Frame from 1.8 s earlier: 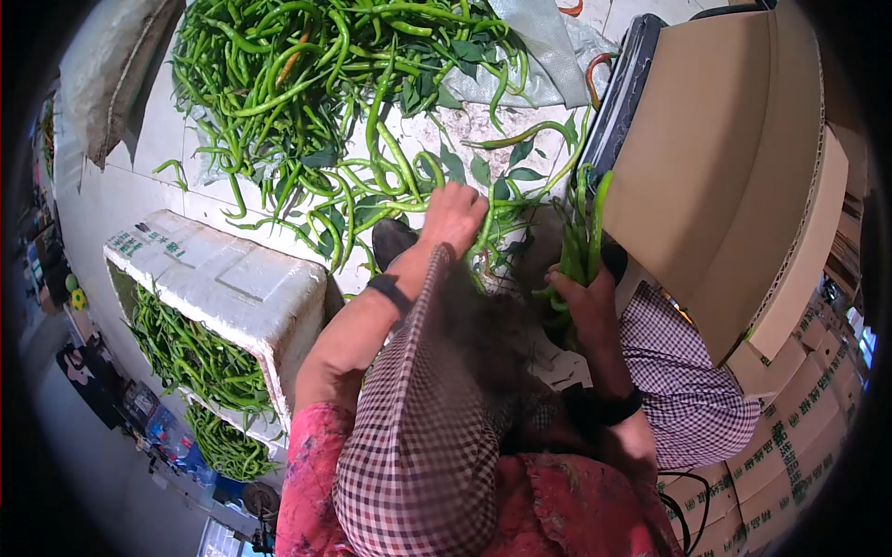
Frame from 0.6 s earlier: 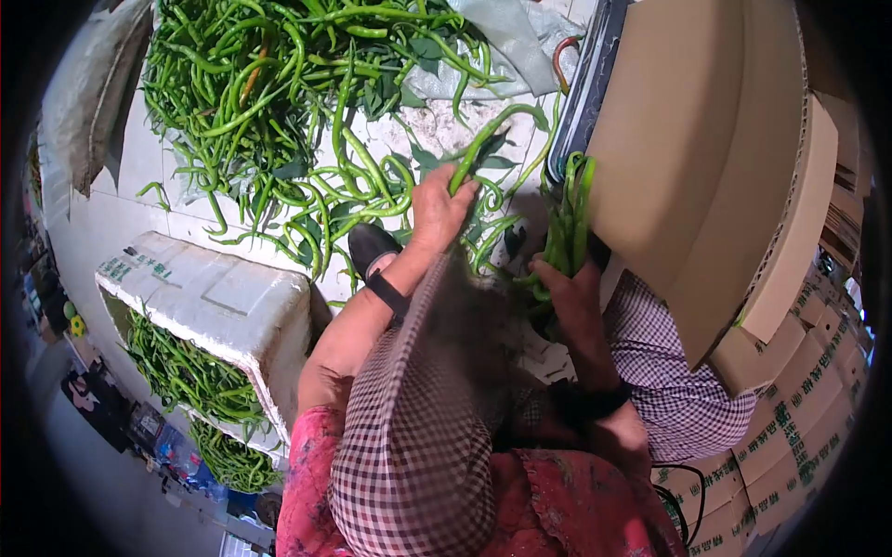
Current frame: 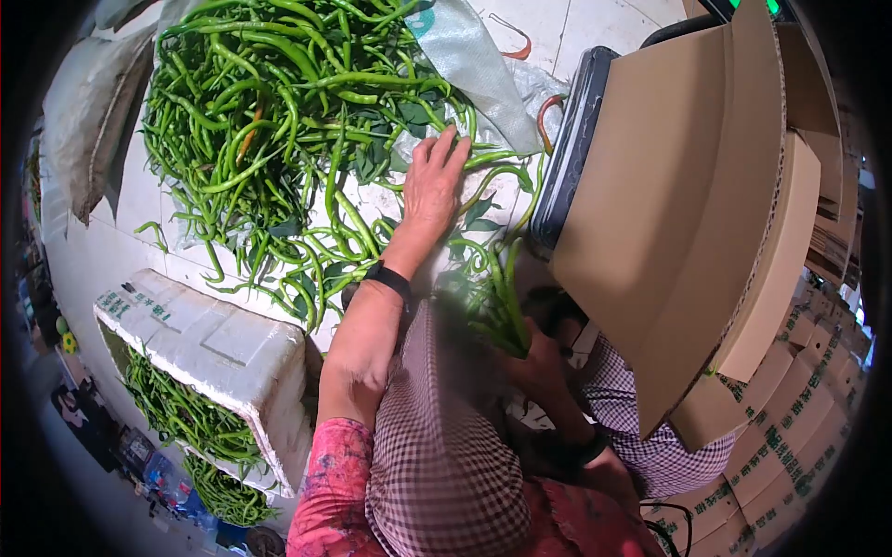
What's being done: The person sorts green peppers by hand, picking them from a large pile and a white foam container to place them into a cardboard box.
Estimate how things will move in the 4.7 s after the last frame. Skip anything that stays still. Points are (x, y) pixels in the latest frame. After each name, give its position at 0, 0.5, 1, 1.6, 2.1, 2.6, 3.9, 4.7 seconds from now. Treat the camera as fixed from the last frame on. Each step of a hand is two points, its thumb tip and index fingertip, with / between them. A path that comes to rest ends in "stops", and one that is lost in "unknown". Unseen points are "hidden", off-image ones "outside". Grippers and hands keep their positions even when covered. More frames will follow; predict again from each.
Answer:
bunch of green peppers: (505, 309) (520, 297) (511, 301) (514, 302) (574, 471) (591, 531) (528, 486) (489, 519)
bunch of long green peppers: (343, 202) (343, 202) (337, 197) (292, 255) outside outside (467, 445) (432, 472)
hooked green pepper: (495, 156) (487, 178) hidden hidden hidden hidden hidden hidden
left hand: (446, 177)/(468, 141) (443, 192)/(446, 173) (356, 209)/(336, 208) (300, 283)/(308, 245) unknown
right hand: (492, 347)/(507, 325) (500, 338)/(512, 318) (496, 337)/(505, 319) (511, 344)/(521, 323) (553, 512)/(533, 473) (593, 549)/(569, 515) (527, 509)/(535, 466) outside

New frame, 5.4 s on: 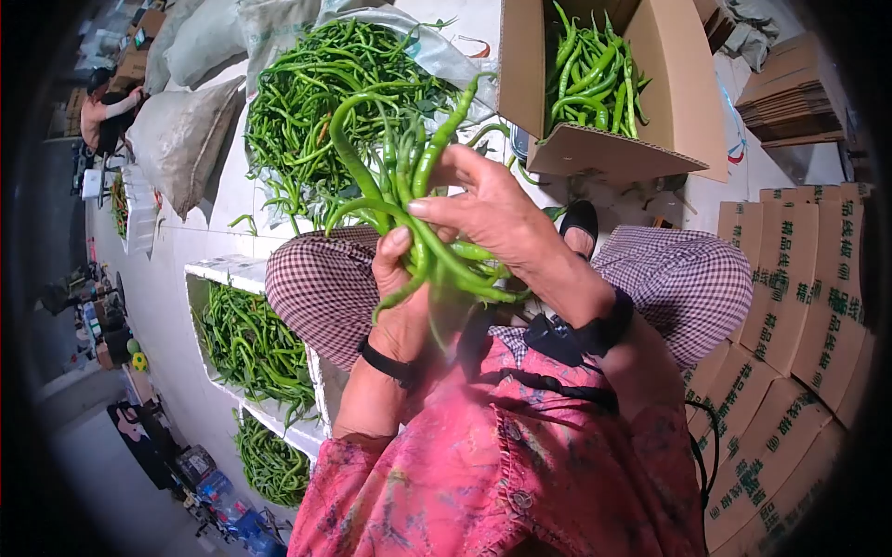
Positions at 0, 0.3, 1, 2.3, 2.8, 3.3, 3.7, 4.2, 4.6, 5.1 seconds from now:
bunch of green peppers: (418, 216) (426, 214) (433, 188) (689, 58) (637, 39) (597, 85) stops
bunch of long green peppers: (394, 223) (397, 221) (393, 217) (384, 218) (413, 197) (425, 183) (437, 176) (460, 206) (473, 210) (492, 162)
left hand: (393, 242)/(430, 192) (417, 228)/(440, 193) (437, 224)/(430, 185) (380, 208)/(387, 189) (419, 190)/(424, 175) (439, 189)/(440, 159) (457, 195)/(463, 161) (448, 189)/(470, 171) (453, 190)/(479, 181) (445, 206)/(452, 174)
right hand: (419, 205)/(415, 176) (420, 197)/(422, 177) (408, 196)/(410, 188) (699, 6)/outside (624, 2)/(610, 14) (640, 111)/(638, 104) (467, 210)/(458, 141) (462, 234)/(460, 215) (511, 223)/(481, 189) (476, 186)/(474, 143)

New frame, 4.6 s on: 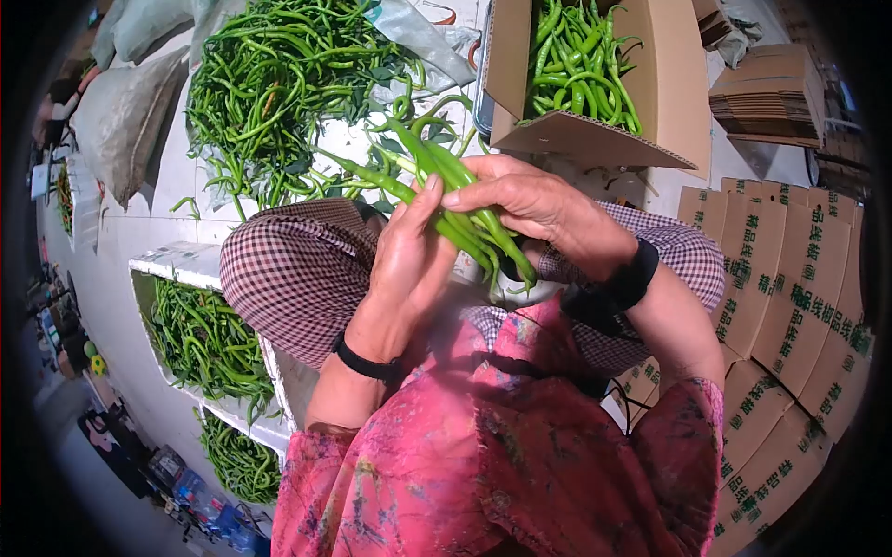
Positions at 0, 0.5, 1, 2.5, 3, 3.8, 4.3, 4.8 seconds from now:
bunch of long green peppers: (453, 202) (481, 149) (595, 92) hidden hidden hidden hidden hidden
curled green pepper: hidden (379, 165) (379, 165) (379, 165) (377, 159) (334, 144) (361, 152) (349, 172)
curved green pepper: hidden hidden hidden (384, 115) (392, 128) (381, 131) (371, 150) (361, 168)
left hand: (426, 176)/(454, 164) (426, 201)/(429, 158) (373, 219)/(393, 189) (335, 227)/(336, 221) (362, 187)/(363, 173) (334, 163)/(333, 153) (350, 179)/(348, 169) (331, 210)/(324, 200)
right hand: (506, 224)/(470, 182) (464, 179)/(458, 124) (637, 93)/(528, 50) (448, 205)/(452, 194) (408, 123)/(404, 117) (376, 157)/(374, 161) (390, 250)/(395, 240) (372, 154)/(366, 164)

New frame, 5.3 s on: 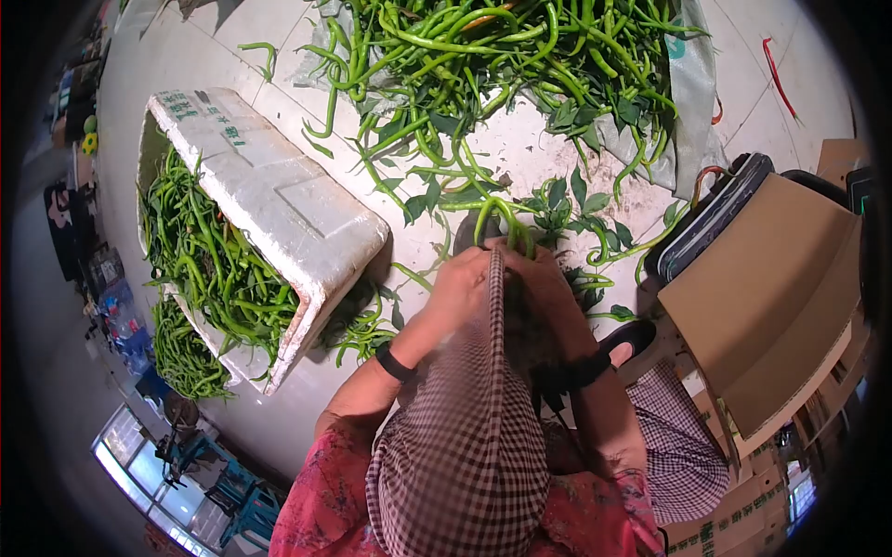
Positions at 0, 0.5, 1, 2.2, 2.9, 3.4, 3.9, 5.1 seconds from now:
curled green pepper: (495, 216) (569, 220) (585, 190) (582, 230) (570, 291) (684, 147) (680, 30) (651, 147)
curved green pepper: (521, 234) (583, 237) (593, 208) (604, 246) (593, 305) (695, 178) (696, 57) (669, 158)
left hand: (488, 267)/(490, 258) (480, 231)/(480, 221) (493, 208)/(500, 195) (398, 406)/(401, 377) (53, 149)/(60, 126) outside outside (488, 39)/outside
right hand: (501, 251)/(492, 247) (570, 248)/(562, 243) (581, 223)/(571, 206) (579, 264)/(574, 263) (570, 316)/(569, 310) (659, 181)/(655, 174) (671, 50)/(674, 41) (641, 157)/(644, 141)

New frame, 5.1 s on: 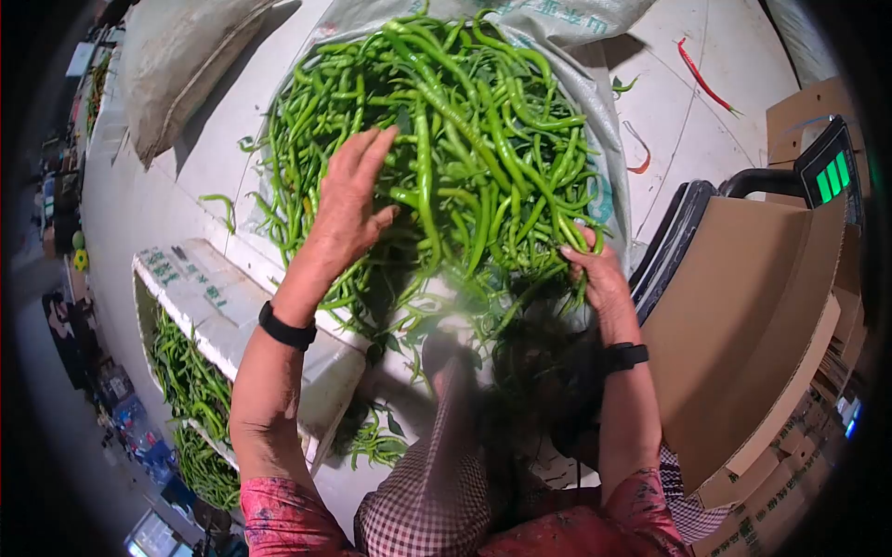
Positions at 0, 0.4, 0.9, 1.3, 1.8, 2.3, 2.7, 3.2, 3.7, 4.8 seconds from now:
curled green pepper: (574, 234) (607, 221) (540, 300) (573, 334) (526, 382) (617, 487) outside hidden hidden hidden
curved green pepper: (594, 240) (618, 233) (562, 310) (585, 342) (609, 396) (644, 492) outside hidden hidden hidden
handful of mixed green peppers: hidden (346, 246) (339, 258) (334, 307) (291, 419) hidden hidden hidden hidden outside
long curved green pepper: hidden hidden hidden (336, 287) (197, 348) hidden hidden hidden hidden outside
left hand: (385, 210)/(389, 130) (347, 275)/(323, 233) (355, 275)/(350, 249) (342, 336)/(337, 294) (302, 437)/(276, 349) unknown
right hand: (565, 250)/(569, 227) (602, 244)/(602, 235) (548, 320)/(546, 320) (571, 348)/(574, 346) (513, 404)/(523, 390) (618, 516)/(601, 477) outside unknown

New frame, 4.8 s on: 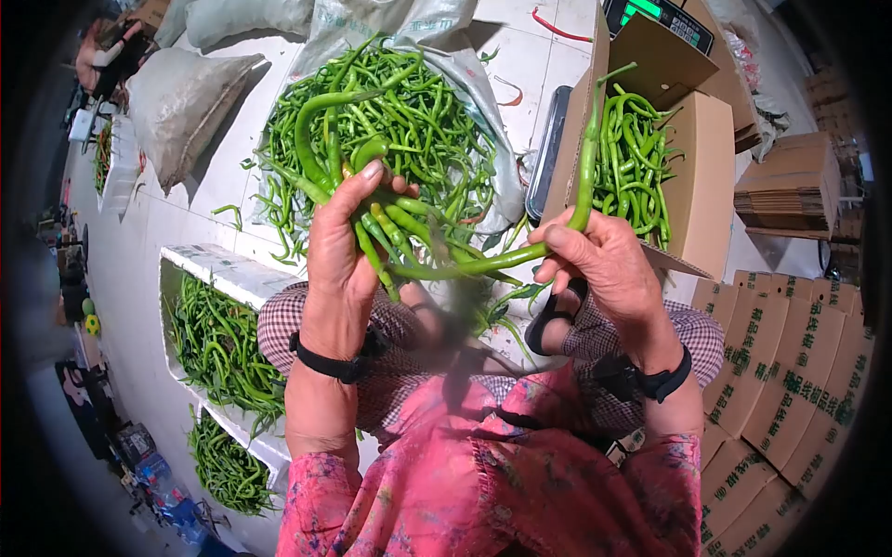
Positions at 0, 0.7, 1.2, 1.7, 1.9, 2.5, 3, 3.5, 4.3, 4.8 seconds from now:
handful of mixed green peppers: (365, 188) (381, 192) (443, 214) (415, 211) (443, 213) (482, 229) (413, 205) (435, 221) (414, 206) (411, 207)
long dark green pepper: (551, 244) (702, 228) (659, 97) stops
long curved green pepper: (309, 111) (343, 104) (430, 121) (412, 126) (459, 144) (520, 209) (577, 192) (553, 246) (626, 252) hidden
long slender green pepper: hidden hidden hidden hidden hidden hidden hidden hidden (505, 252) (485, 296)
left hand: (371, 167)/(381, 162) (376, 167)/(403, 149) (456, 210)/(473, 173) (440, 203)/(447, 177) (480, 224)/(476, 189) (515, 249)/(496, 180) (423, 179)/(435, 159) (473, 212)/(455, 187) (432, 182)/(431, 173) (428, 181)/(429, 167)
right hand: (548, 231)/(537, 242) (735, 167)/(712, 189) (506, 262)/(505, 252) (544, 324)/(546, 307) (520, 257)/(516, 240) (527, 180)/(500, 181) (604, 213)/(566, 206) (527, 263)/(528, 250) (628, 272)/(610, 274) (540, 326)/(534, 294)

